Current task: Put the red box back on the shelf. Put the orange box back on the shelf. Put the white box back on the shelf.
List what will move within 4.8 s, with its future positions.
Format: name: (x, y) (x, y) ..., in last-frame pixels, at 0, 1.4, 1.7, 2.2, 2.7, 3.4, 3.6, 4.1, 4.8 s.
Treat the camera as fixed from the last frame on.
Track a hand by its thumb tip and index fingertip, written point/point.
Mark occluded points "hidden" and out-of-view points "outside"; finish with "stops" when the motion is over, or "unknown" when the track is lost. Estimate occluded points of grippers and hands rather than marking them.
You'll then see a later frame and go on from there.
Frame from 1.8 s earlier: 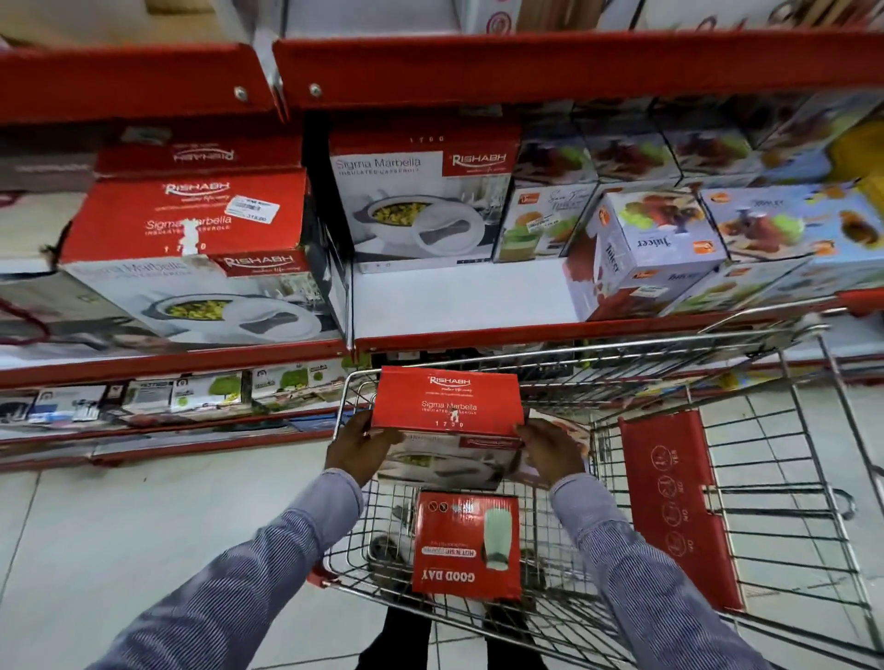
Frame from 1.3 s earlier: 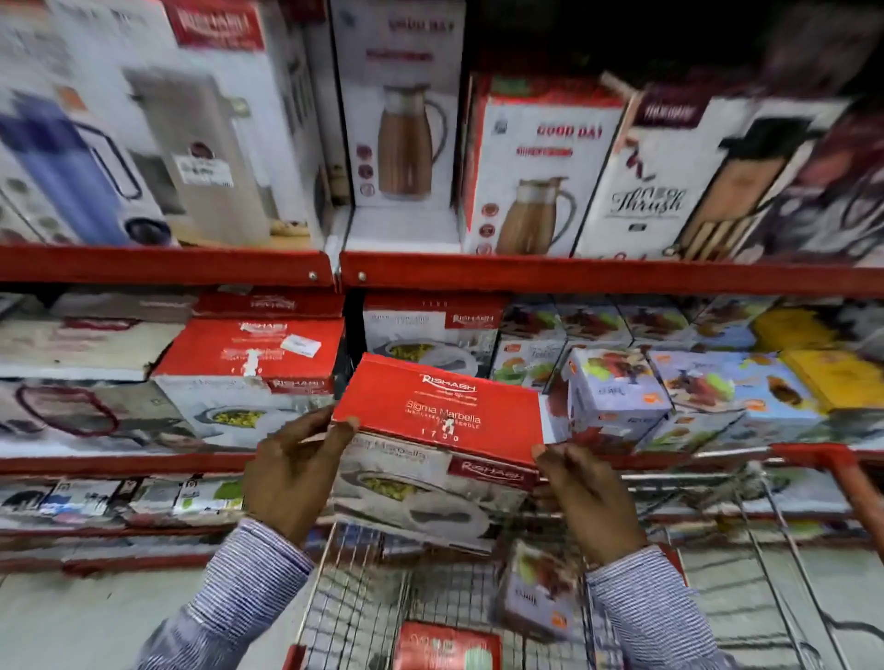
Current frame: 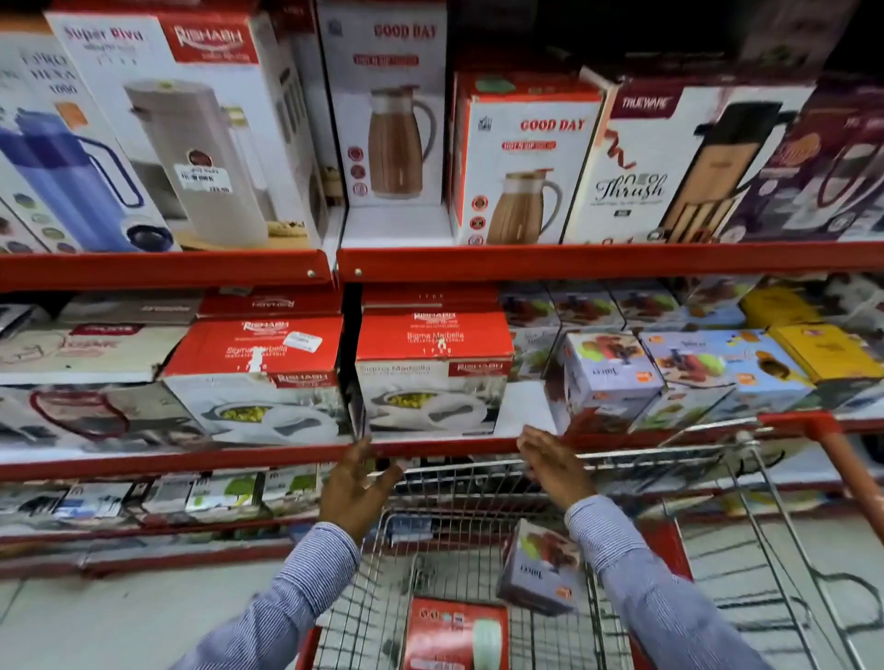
orange Good Day flask box: (456, 638) (493, 462) (483, 331) (380, 70) (367, 95) (381, 142) stops
left hand: (403, 470)/(375, 441) (405, 442)/(414, 420) (388, 313)/(390, 248) (257, 81)/outside (276, 112)/(274, 26) (339, 64)/(307, 5) (356, 90)/(304, 4) (454, 364)/(452, 277) (550, 588)/(527, 547)
right hand: (516, 445)/(519, 433) (603, 413)/(557, 409) (606, 264)/(588, 232) (532, 13)/outside (463, 75)/(463, 8) (447, 18)/(441, 33) (439, 53)/(444, 17) (523, 341)/(548, 267) (594, 588)/(603, 580)

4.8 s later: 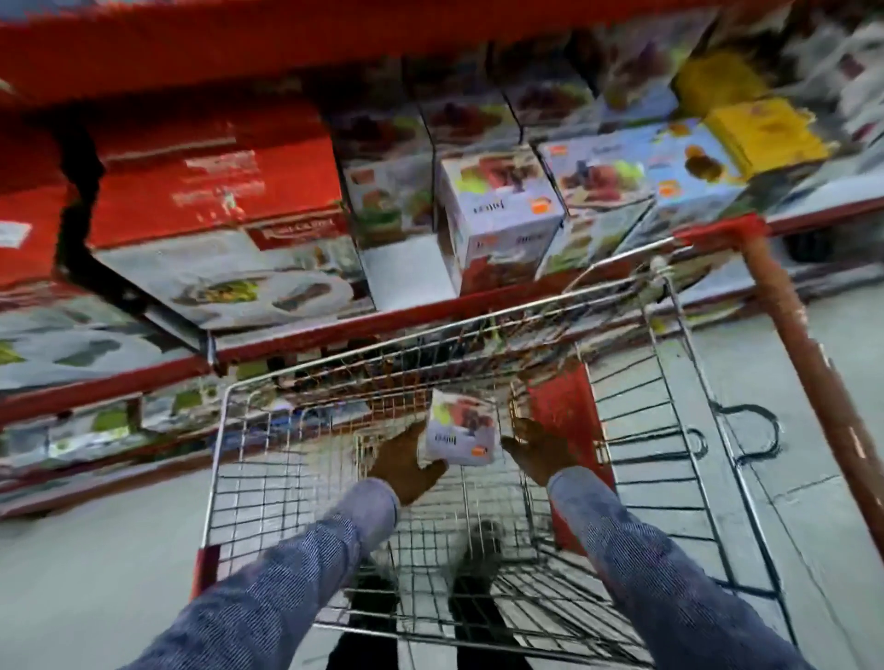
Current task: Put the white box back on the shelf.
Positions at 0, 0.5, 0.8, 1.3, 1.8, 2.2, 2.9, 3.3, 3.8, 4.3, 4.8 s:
white juicer box: (461, 428) (458, 423) (454, 416) (427, 335) (417, 277) (421, 250) (413, 236) (408, 227) (419, 231) stops
left hand: (450, 458)/(429, 419) (454, 448)/(443, 435) (440, 426)/(426, 420) (385, 343)/(375, 327) (369, 274)/(356, 255) (377, 266)/(360, 236) (376, 281)/(363, 243) (390, 279)/(390, 254) (422, 239)/(400, 193) (393, 267)/(402, 183) (392, 268)/(405, 186)
right hand: (502, 443)/(515, 430) (486, 432)/(478, 426) (488, 400)/(483, 395) (490, 304)/(488, 291) (483, 241)/(477, 225) (490, 235)/(478, 211) (473, 236)/(461, 217) (458, 230)/(464, 217) (457, 264)/(443, 174) (451, 248)/(448, 180) (455, 255)/(444, 175)

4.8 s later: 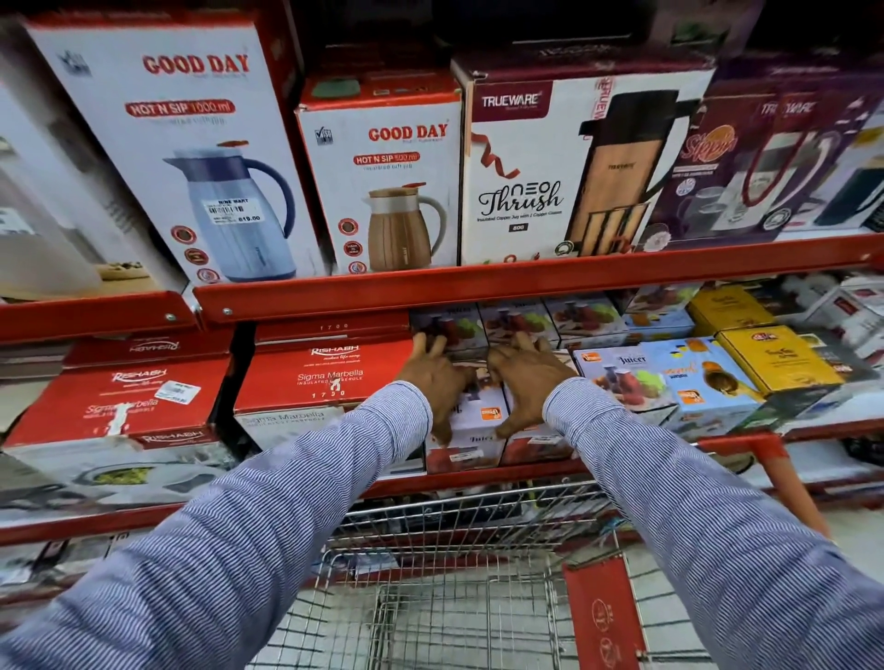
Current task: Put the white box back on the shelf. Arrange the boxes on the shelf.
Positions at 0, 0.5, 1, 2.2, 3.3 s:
red Rishabh casserole box: (323, 401) (323, 401) (329, 414) (301, 432) (301, 432)
white juicer box: (468, 419) (445, 424) stops
left hand: (447, 446)/(464, 379) (339, 469)/(328, 445) (294, 473)/(264, 447) (190, 355)/(171, 321) (210, 307)/(167, 264)
right hand: (500, 441)/(496, 374) (437, 429)/(451, 386) (400, 436)/(411, 403) (326, 332)/(330, 278) (301, 308)/(322, 251)

